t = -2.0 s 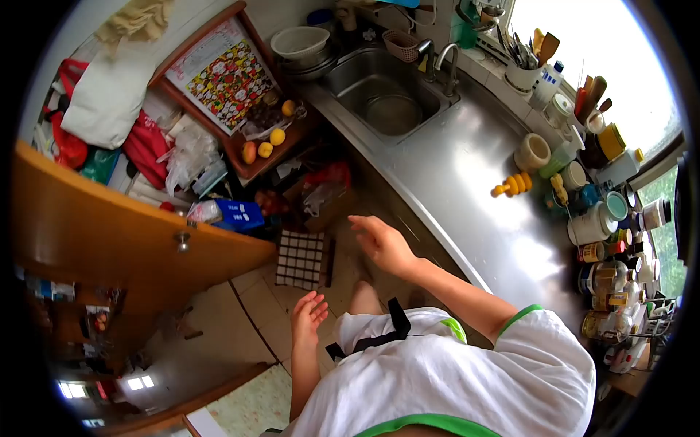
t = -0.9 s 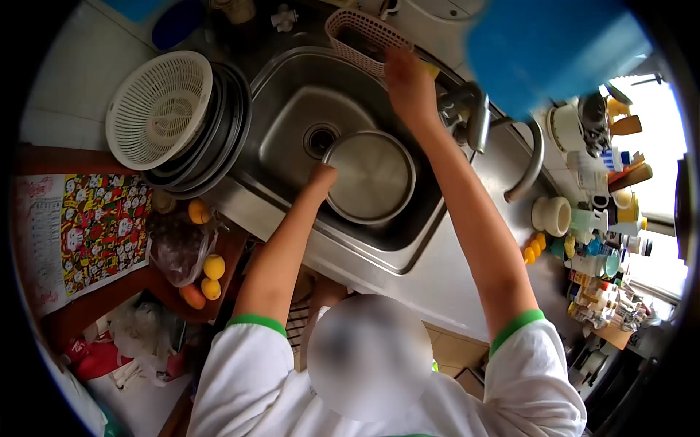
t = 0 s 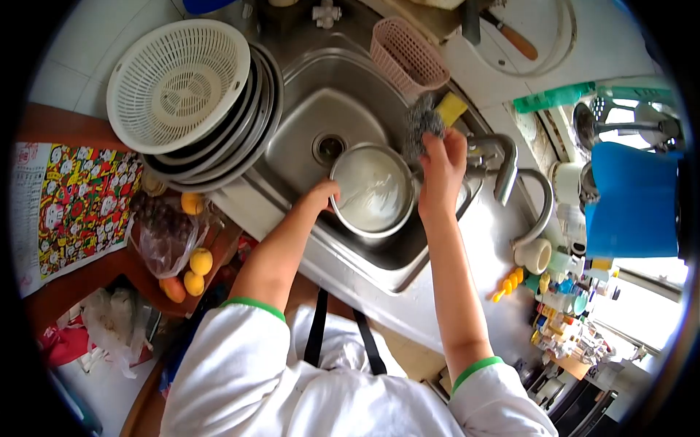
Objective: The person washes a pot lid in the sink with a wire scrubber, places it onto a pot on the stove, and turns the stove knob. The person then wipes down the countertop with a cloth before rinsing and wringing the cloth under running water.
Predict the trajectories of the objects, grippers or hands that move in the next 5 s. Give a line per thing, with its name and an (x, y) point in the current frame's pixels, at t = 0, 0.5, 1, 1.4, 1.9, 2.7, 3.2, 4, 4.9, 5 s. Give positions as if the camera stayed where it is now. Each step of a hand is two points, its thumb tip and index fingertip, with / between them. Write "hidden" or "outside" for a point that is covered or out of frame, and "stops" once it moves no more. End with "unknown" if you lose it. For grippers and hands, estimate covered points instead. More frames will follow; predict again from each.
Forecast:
steel pot lid with black knob: (372, 190) (376, 179) (361, 191) (374, 200) (369, 196) (365, 201) (378, 228) (366, 189) (374, 181) (369, 175)
steel wire scrubber: (422, 126) (410, 209) (363, 213) (346, 209) (352, 222) (401, 225) (366, 180) (414, 183) (450, 198) (462, 188)
left hand: (336, 198)/(340, 185) (339, 209)/(342, 187) (339, 234)/(333, 209) (345, 234)/(341, 209) (343, 227)/(339, 201) (339, 229)/(336, 201) (345, 230)/(350, 218) (355, 188)/(352, 171) (371, 200)/(388, 185) (368, 192)/(380, 174)
right hand: (431, 135)/(440, 129) (417, 223)/(426, 197) (371, 219)/(364, 201) (355, 209)/(348, 192) (356, 224)/(348, 211) (413, 226)/(407, 210) (385, 190)/(373, 184) (408, 190)/(413, 178) (447, 209)/(457, 201) (459, 192)/(470, 184)

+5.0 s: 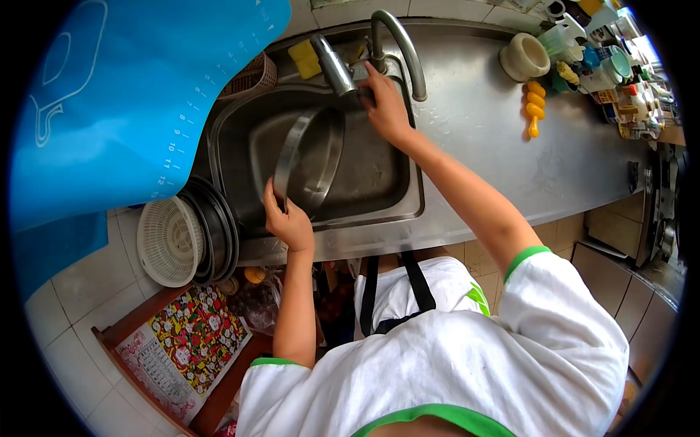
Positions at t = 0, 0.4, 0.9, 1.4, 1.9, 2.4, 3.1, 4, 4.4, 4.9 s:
steel pot lid with black knob: (310, 161) (319, 161) (369, 174) (349, 175) (333, 162) (358, 181) (375, 168) (342, 174) (345, 164) (333, 163)
steel wire scrubber: (365, 96) (345, 100) (337, 145) (366, 141) (377, 156) (365, 140) (394, 125) (358, 134) (371, 130) (383, 139)
small chrome faucet handle: (355, 56) (353, 59) (351, 71) stops
left hand: (283, 191)/(274, 177) (282, 187)/(279, 178) (315, 192)/(325, 188) (310, 198)/(309, 189) (309, 195)/(301, 183) (316, 201)/(316, 191) (341, 191)/(334, 168) (300, 161)/(307, 178) (310, 145)/(309, 164) (278, 150)/(290, 150)
right hand: (368, 100)/(367, 86) (348, 105)/(346, 85) (349, 148)/(341, 140) (377, 139)/(357, 134) (380, 165)/(377, 150) (373, 142)/(361, 139) (402, 126)/(388, 119) (356, 140)/(349, 125) (370, 135)/(364, 121) (380, 146)/(379, 142)

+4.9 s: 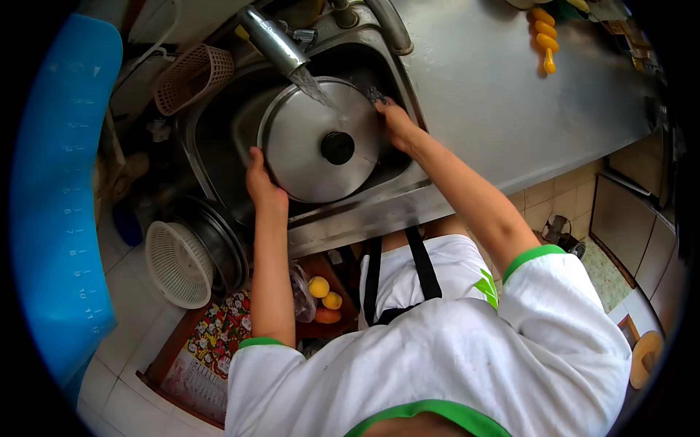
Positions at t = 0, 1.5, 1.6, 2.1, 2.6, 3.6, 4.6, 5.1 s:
steel pot lid with black knob: (322, 140) (309, 142) (318, 142) (315, 143) (319, 139) (322, 159) (314, 132) (326, 151)
steel wire scrubber: (374, 97) (368, 115) (368, 96) (356, 90) (365, 113) (343, 92) (342, 153) (285, 102)
left hand: (253, 145)/(267, 140) (263, 187)/(277, 168) (264, 181)/(281, 166) (276, 183)/(288, 164) (292, 181)/(302, 163) (255, 173)/(270, 165) (255, 143)/(279, 129) (255, 147)/(276, 140)
right hand: (372, 107)/(371, 101) (361, 116)/(348, 115) (364, 98)/(354, 99) (351, 99)/(337, 105) (360, 111)/(346, 111) (350, 97)/(345, 101) (345, 158)/(342, 135) (297, 119)/(288, 100)

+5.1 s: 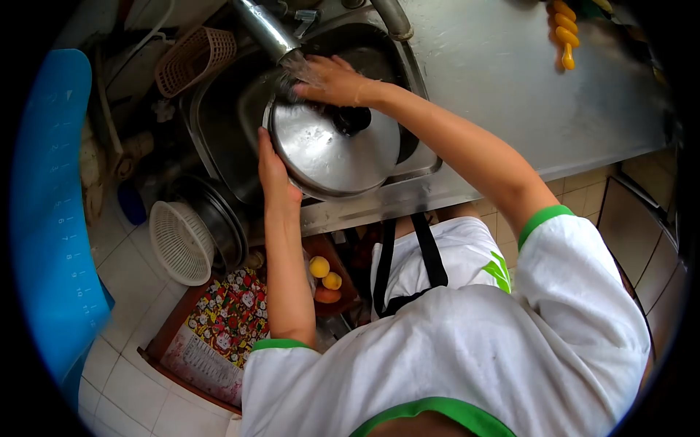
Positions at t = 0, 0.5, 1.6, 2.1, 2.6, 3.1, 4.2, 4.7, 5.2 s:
steel pot lid with black knob: (334, 135) (349, 121) (309, 127) (299, 134) (322, 129) (333, 119) (320, 111) (303, 128) (324, 126)
steel wire scrubber: (293, 83) (304, 140) (362, 83) (364, 101) (369, 74) (339, 76) (311, 140) (359, 130) (355, 105)
left hand: (260, 129)/(283, 122) (274, 136)/(298, 113) (259, 164)/(270, 140) (227, 146)/(244, 135) (286, 70)/(296, 84) (315, 79)/(323, 97) (263, 117)/(286, 106) (238, 147)/(257, 130) (262, 127)/(282, 116)
right hand: (305, 101)/(296, 80) (313, 147)/(314, 128) (356, 89)/(352, 86) (365, 106)/(353, 96) (371, 83)/(358, 68) (336, 85)/(334, 62) (321, 138)/(311, 111) (357, 133)/(353, 112) (360, 108)/(358, 87)

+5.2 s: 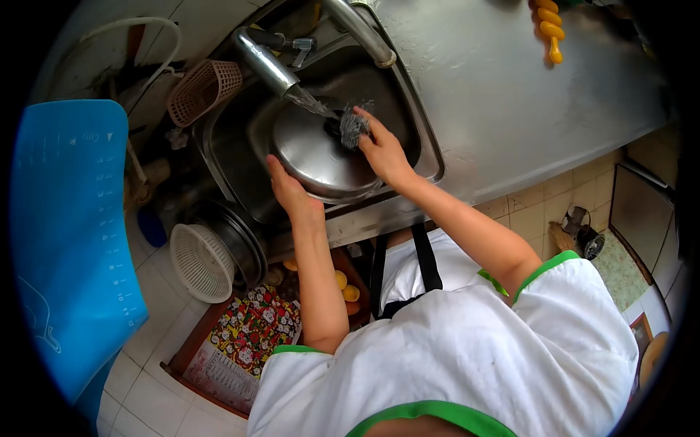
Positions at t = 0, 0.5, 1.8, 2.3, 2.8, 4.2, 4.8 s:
steel pot lid with black knob: (326, 149) (338, 151) (312, 156) (343, 139) (345, 135) (366, 168) (330, 151)
steel wire scrubber: (353, 127) (335, 104) (350, 119) (368, 111) (352, 190) (354, 116) (369, 101)
left hand: (270, 154)/(288, 142) (283, 146)/(302, 137) (281, 184)/(289, 169) (295, 131)/(315, 133) (320, 174)/(315, 160) (326, 202)/(326, 187) (329, 197)/(330, 184)
right hand: (358, 129)/(354, 109) (346, 115)/(334, 102) (349, 130)/(350, 106) (371, 128)/(355, 110) (368, 185)/(347, 172) (365, 118)/(347, 110) (369, 114)/(372, 91)

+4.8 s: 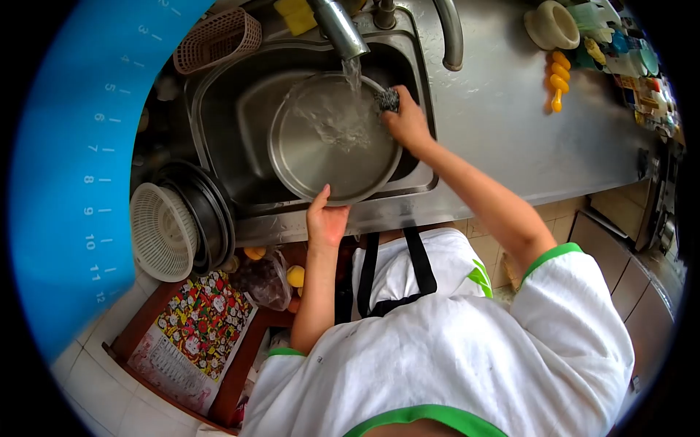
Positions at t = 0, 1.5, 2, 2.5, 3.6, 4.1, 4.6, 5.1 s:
steel pot lid with black knob: (335, 139) (370, 159) (329, 133) (248, 167) (287, 206) (343, 169) (374, 224) (559, 242)
steel wire scrubber: (387, 101) (363, 82) (365, 56) (341, 117) hidden hidden hidden hidden
left hand: (324, 185)/(325, 173) (319, 180)/(322, 176) (290, 164)/(292, 157) (224, 204)/(208, 191) (243, 229)/(251, 215) (318, 224)/(318, 206) (327, 212)/(282, 191) (386, 193)/(364, 163)
right hand: (385, 113)/(392, 91) (361, 94)/(354, 70) (355, 63)/(355, 43) (346, 131)/(338, 100) (251, 185)/(261, 154) (335, 160)/(356, 129) (383, 191)/(399, 168) (574, 233)/(560, 224)

